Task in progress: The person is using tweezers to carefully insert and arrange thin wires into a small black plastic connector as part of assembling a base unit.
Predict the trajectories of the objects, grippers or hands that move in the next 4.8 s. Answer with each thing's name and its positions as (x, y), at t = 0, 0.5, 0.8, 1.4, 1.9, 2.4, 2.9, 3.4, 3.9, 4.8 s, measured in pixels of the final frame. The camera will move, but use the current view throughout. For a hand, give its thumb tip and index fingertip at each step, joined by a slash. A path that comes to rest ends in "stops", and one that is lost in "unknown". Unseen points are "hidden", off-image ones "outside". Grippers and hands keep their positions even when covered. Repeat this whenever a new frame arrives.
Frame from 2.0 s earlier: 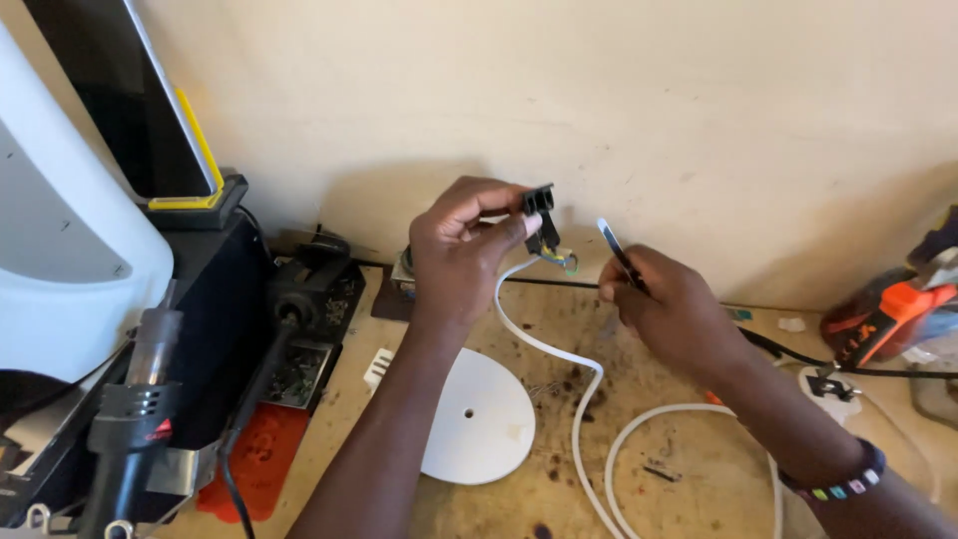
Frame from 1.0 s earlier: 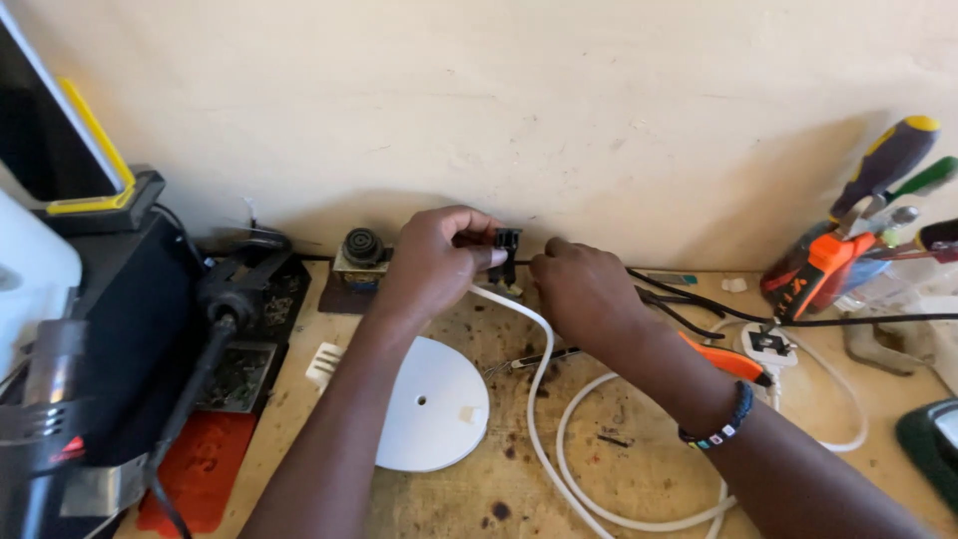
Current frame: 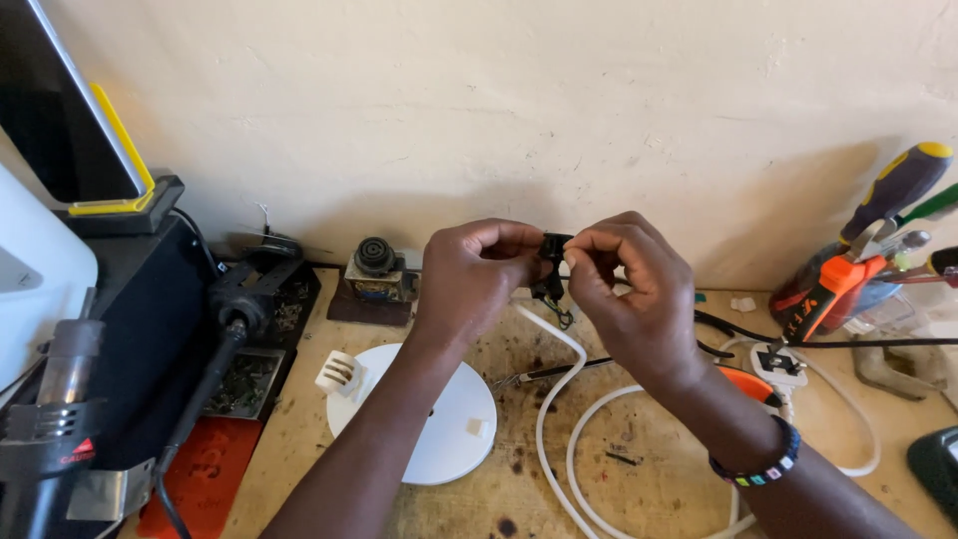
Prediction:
black plastic connector with white cord: (552, 260) (555, 263) (557, 262) (561, 262) (557, 261) (557, 254) (557, 256) (558, 258) (556, 250) (518, 241)
black and silver tweezers: (560, 370) (560, 370) (560, 370) (560, 370) (560, 370) (560, 370) (560, 370) (560, 370) (560, 370) (569, 353)
left hand: (550, 261)/(548, 235) (549, 264)/(561, 242) (553, 263)/(559, 238) (560, 268)/(567, 246) (556, 266)/(565, 239) (551, 258)/(556, 233) (554, 255)/(554, 234) (553, 252)/(553, 233) (550, 249)/(547, 229) (505, 237)/(514, 211)
right hand: (573, 249)/(571, 243) (570, 248)/(564, 245) (574, 246)/(565, 243) (585, 243)/(580, 239) (572, 249)/(570, 241) (567, 251)/(566, 237) (569, 250)/(569, 236) (576, 251)/(569, 256) (567, 257)/(560, 261) (590, 346)/(578, 347)

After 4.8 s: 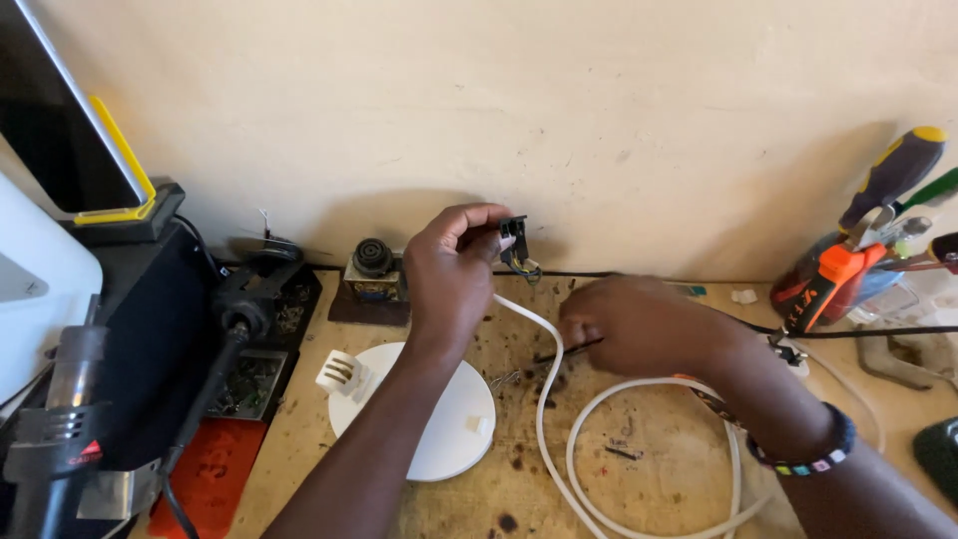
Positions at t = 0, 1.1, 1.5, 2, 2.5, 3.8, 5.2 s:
black plastic connector with white cord: (515, 240) (531, 242) (533, 242) (532, 243) (539, 241) stops
black and silver tweezers: (569, 350) (612, 281) (599, 293) (593, 299) (592, 301) (622, 285) (608, 309)
left hand: (503, 236)/(511, 210) (507, 238)/(522, 218) (512, 238)/(525, 218) (515, 238)/(529, 221) (519, 239)/(532, 216) (529, 245)/(522, 198) (535, 247)/(517, 214)
right hand: (590, 343)/(578, 344) (555, 262)/(569, 251) (543, 267)/(554, 258) (542, 268)/(549, 268) (546, 266)/(550, 270) (564, 260)/(573, 250) (556, 272)/(554, 266)

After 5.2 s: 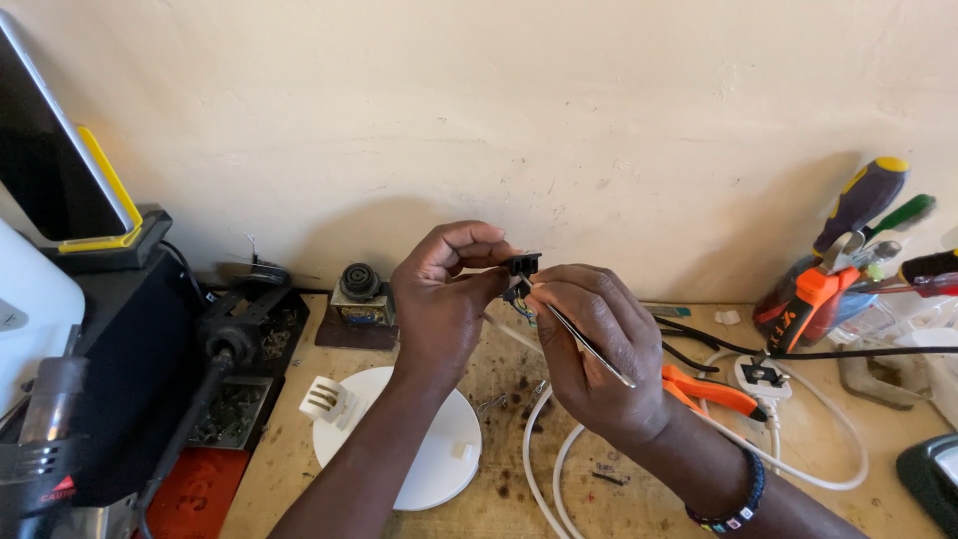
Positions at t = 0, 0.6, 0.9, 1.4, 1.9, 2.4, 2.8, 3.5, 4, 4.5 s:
black and silver tweezers: (581, 335) (579, 346) (585, 343) (585, 333) (592, 332) (590, 330) (585, 325) (612, 278) (658, 266) (649, 269)
left hand: (518, 270)/(499, 237) (520, 270)/(504, 239) (519, 270)/(505, 238) (513, 267)/(497, 232) (516, 267)/(500, 229) (515, 267)/(502, 230) (514, 267)/(505, 233) (516, 270)/(519, 234) (509, 261)/(496, 222) (506, 270)/(502, 224)
right hand: (535, 296)/(532, 291) (536, 301)/(531, 297) (538, 299)/(532, 295) (540, 305)/(542, 291) (538, 294)/(546, 282) (538, 293)/(546, 283) (538, 289)/(539, 277) (550, 281)/(546, 283) (585, 244)/(567, 237) (571, 258)/(564, 238)

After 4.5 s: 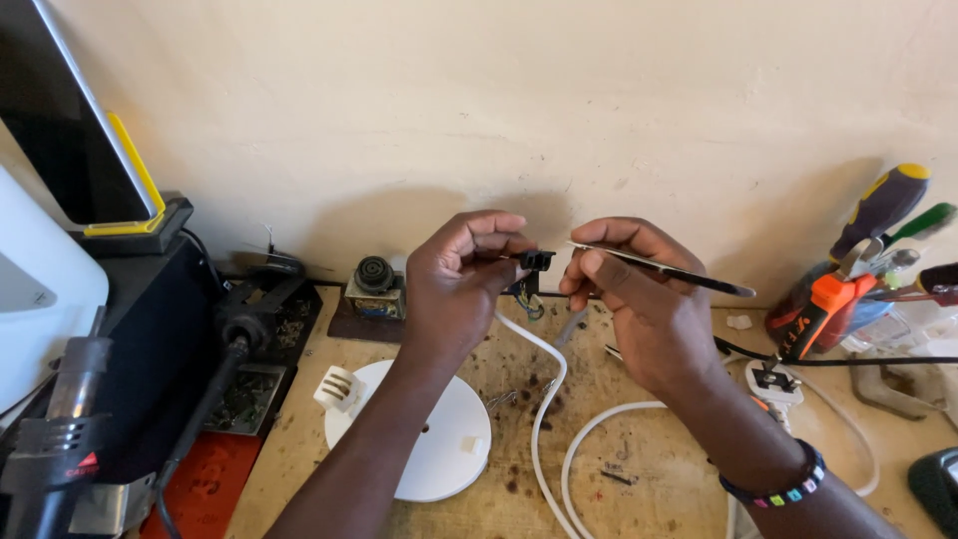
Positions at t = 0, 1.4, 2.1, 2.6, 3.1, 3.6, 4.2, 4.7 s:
black and silver tweezers: (665, 269) (618, 268) (605, 292) (596, 305) (596, 303) (607, 307) (598, 306) (600, 311)
left hand: (520, 267)/(518, 221) (533, 275)/(534, 243) (532, 276)/(532, 245) (537, 276)/(541, 246) (529, 272)/(549, 256) (519, 265)/(539, 243) (523, 267)/(546, 250) (518, 257)/(538, 240)
right hand: (587, 256)/(580, 237) (555, 283)/(570, 267) (549, 288)/(558, 278) (549, 287)/(554, 279) (554, 291)/(552, 293) (550, 294)/(554, 288) (555, 296)/(555, 298) (546, 292)/(548, 283)

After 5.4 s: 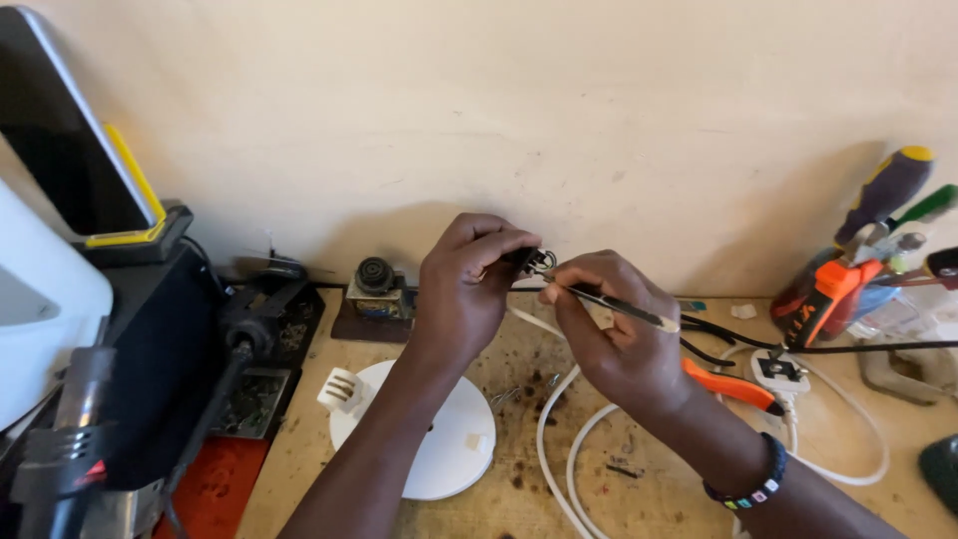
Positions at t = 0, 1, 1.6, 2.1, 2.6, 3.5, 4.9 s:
black and silver tweezers: (611, 302) (593, 316) (603, 280) (609, 300) (600, 310) (631, 253) (638, 263)
right hand: (553, 281)/(556, 281) (547, 289)/(538, 287) (569, 292)/(561, 292) (549, 281)/(553, 276) (551, 294)/(546, 295) (562, 264)/(577, 251) (561, 269)/(578, 253)

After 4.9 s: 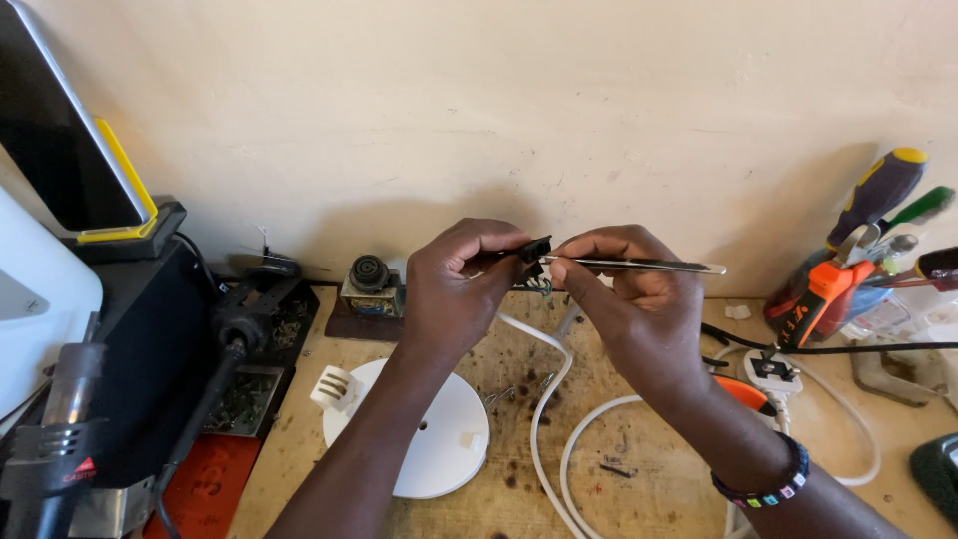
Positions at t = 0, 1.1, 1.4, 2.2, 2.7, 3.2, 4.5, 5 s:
black plastic connector with white cord: (534, 255) (526, 245) (531, 248) (532, 251) (532, 241) (521, 243) (514, 241) (500, 237)
black and silver tweezers: (635, 264) (639, 270) (627, 284) (615, 293) (578, 289) (614, 294) (597, 253) (568, 268)
left hand: (525, 258)/(525, 234) (514, 246)/(518, 228) (516, 241)/(519, 227) (524, 243)/(527, 237) (519, 242)/(527, 237) (513, 239)/(508, 225) (509, 238)/(502, 220) (491, 238)/(488, 212)
right hand: (558, 269)/(575, 253) (568, 268)/(575, 262) (547, 271)/(561, 261) (539, 269)/(548, 266) (540, 319)/(541, 317) (534, 276)/(555, 265) (543, 285)/(541, 278) (556, 287)/(540, 279)

